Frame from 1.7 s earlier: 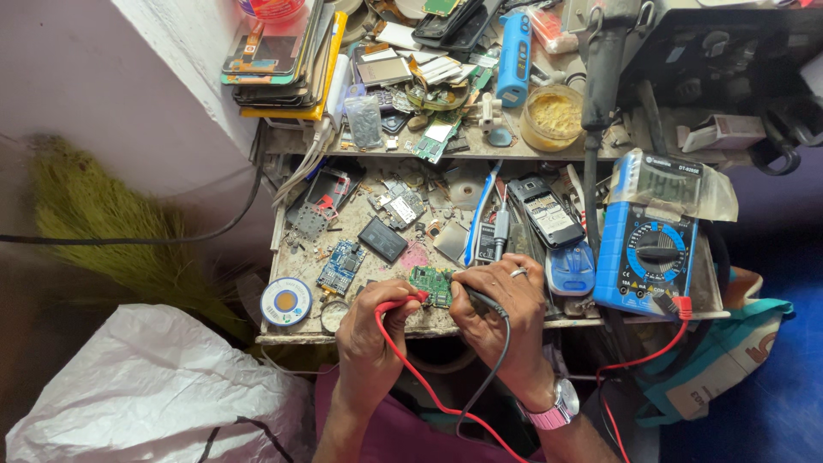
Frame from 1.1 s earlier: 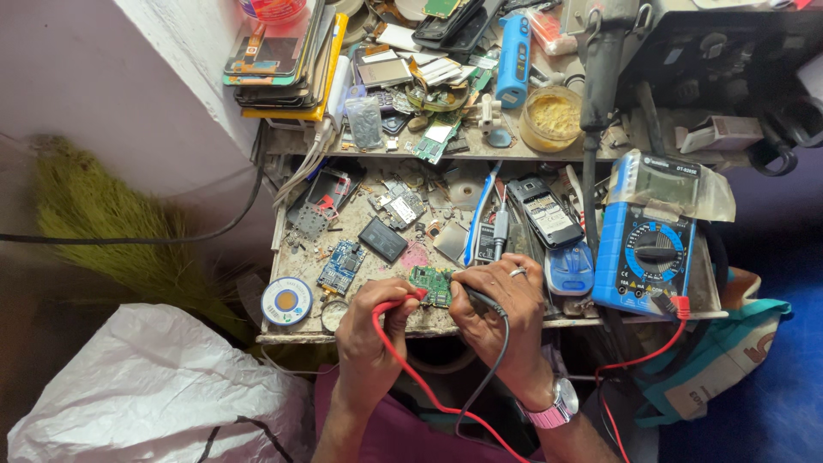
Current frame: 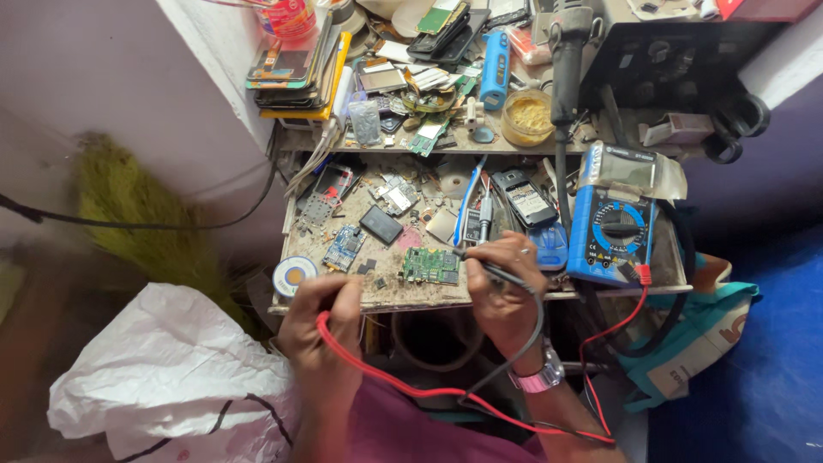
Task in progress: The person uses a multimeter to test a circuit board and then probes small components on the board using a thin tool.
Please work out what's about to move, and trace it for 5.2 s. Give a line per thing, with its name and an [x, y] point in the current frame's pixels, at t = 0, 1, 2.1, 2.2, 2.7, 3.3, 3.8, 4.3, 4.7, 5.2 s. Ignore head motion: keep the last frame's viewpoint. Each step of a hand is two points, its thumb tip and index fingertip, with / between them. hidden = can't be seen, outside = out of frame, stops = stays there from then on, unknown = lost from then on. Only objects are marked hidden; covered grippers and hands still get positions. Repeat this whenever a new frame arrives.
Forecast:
red multimeter probe: [324, 322] [406, 414] [397, 285] [400, 278] [401, 270] stops
black multimeter probe: [491, 268] [479, 289] [489, 266] [486, 264] [474, 264] stops
left hand: [356, 288]/[356, 288] [428, 383]/[423, 379] [401, 286]/[398, 278] [402, 276]/[399, 270] stops
right hand: [470, 262]/[472, 254] [441, 302]/[425, 287] [463, 256]/[467, 254] [460, 256]/[463, 254] [451, 256]/[454, 256] stops

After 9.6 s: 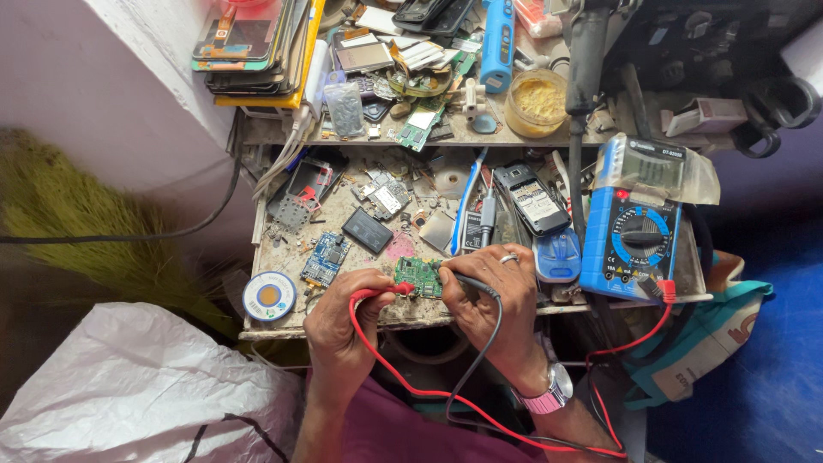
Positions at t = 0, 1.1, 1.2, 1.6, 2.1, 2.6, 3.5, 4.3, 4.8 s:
red multimeter probe: [386, 289] [386, 288] [386, 289] [388, 288] [380, 290] [385, 292] [386, 292] [384, 294] [411, 374]
black multimeter probe: [469, 280] [470, 282] [470, 282] [472, 280] [473, 281] [472, 282] [471, 281] [470, 284] [527, 360]
left hand: [391, 291]/[383, 283] [393, 291]/[385, 281] [393, 291]/[385, 280] [395, 289]/[386, 279] [385, 290]/[380, 283] [391, 293]/[385, 284] [392, 294]/[385, 285] [392, 296]/[384, 288] [424, 383]/[415, 376]
right hand: [444, 273]/[447, 270] [444, 272]/[448, 269] [444, 272]/[450, 268] [445, 270]/[452, 270] [446, 272]/[450, 271] [444, 273]/[450, 271] [444, 274]/[450, 271] [445, 274]/[450, 272] [503, 353]/[502, 341]

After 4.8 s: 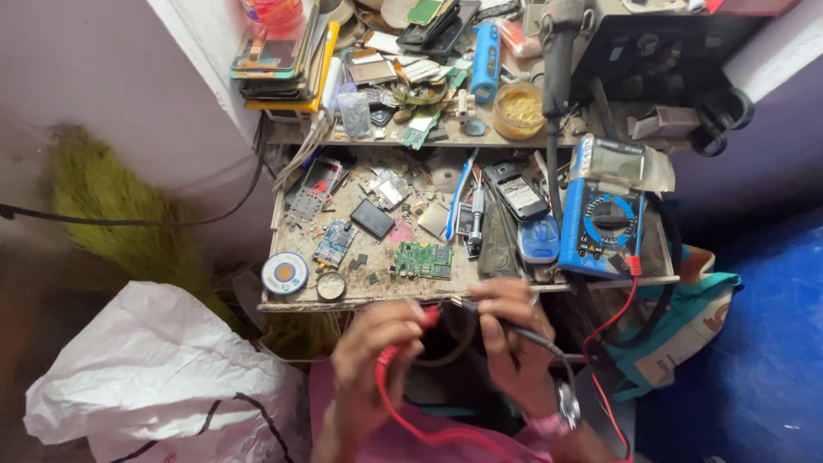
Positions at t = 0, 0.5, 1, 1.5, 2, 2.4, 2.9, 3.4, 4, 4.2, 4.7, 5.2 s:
red multimeter probe: [408, 333] [459, 420] [459, 391] hidden hidden hidden hidden hidden hidden hidden hidden hidden
small component on thin wires: hidden hidden hidden hidden hidden hidden [436, 304] [434, 302] [432, 294] [429, 290] [425, 287] [425, 284]
left hand: [418, 343]/[411, 333] [465, 435]/[459, 405] [459, 387]/[452, 365] [366, 302]/[359, 294] [367, 288]/[359, 294] [376, 296]/[371, 292] [427, 310]/[424, 304] [424, 308]/[421, 303] [425, 298]/[426, 303] [420, 294]/[424, 299] [418, 293]/[423, 301] [419, 290]/[420, 289]
right hand: [487, 321]/[486, 311] [469, 425]/[454, 413] [470, 390]/[457, 391] [478, 352]/[471, 349] [494, 378]/[486, 372] [458, 411]/[443, 416] [465, 332]/[464, 307] [445, 304]/[441, 301] [449, 294]/[436, 294] [445, 299]/[435, 292] [437, 298]/[432, 283] [437, 298]/[436, 281]

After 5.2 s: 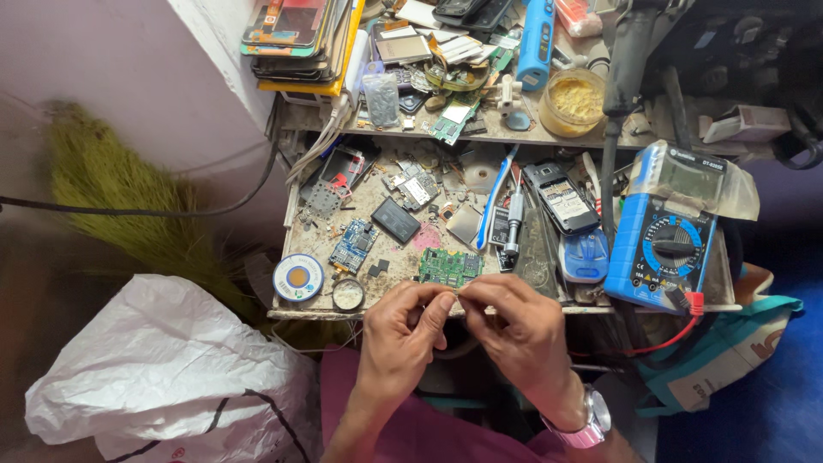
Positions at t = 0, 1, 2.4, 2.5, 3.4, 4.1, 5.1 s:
green circuit board: [450, 269] [435, 269] [429, 276] stops
left hand: [449, 299]/[450, 297] [421, 283]/[415, 262] [418, 291]/[410, 277] stops
right hand: [469, 308]/[470, 291] [444, 272]/[445, 254] [434, 278]/[433, 259] stops

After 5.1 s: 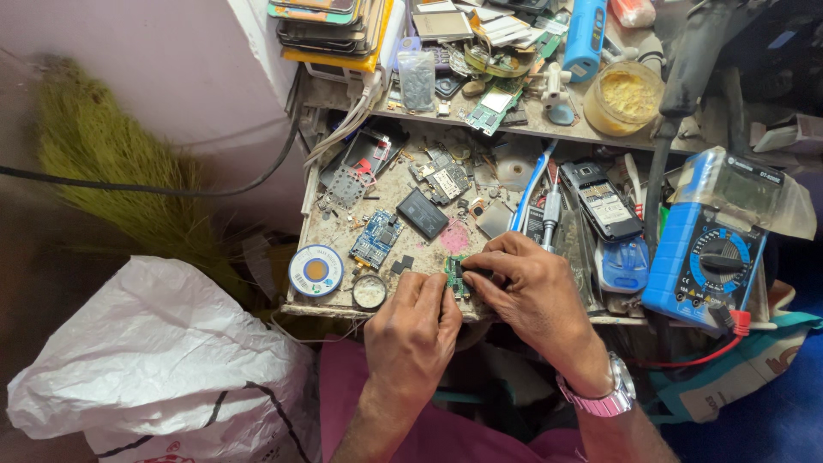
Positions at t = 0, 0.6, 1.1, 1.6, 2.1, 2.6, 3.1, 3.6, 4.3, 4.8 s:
green circuit board: [459, 275] [458, 275] [459, 274] [478, 273] stops
thin metal tweezers: hidden hidden hidden hidden hidden hidden [544, 312] [526, 305] stops
left hand: [449, 291]/[443, 278] [448, 290]/[443, 279] [448, 291]/[443, 279] [450, 292]/[442, 273] [443, 362]/[442, 345] [436, 370]/[437, 352] [429, 383]/[432, 363] [379, 374]/[326, 352] [375, 369]/[327, 345] [375, 367]/[327, 344]
right hand: [469, 278]/[467, 259] [469, 278]/[467, 259] [469, 279]/[467, 259] [518, 265]/[515, 248] [580, 268]/[604, 255] [630, 241]/[637, 240] [514, 307]/[527, 291] [497, 296]/[511, 288] stops

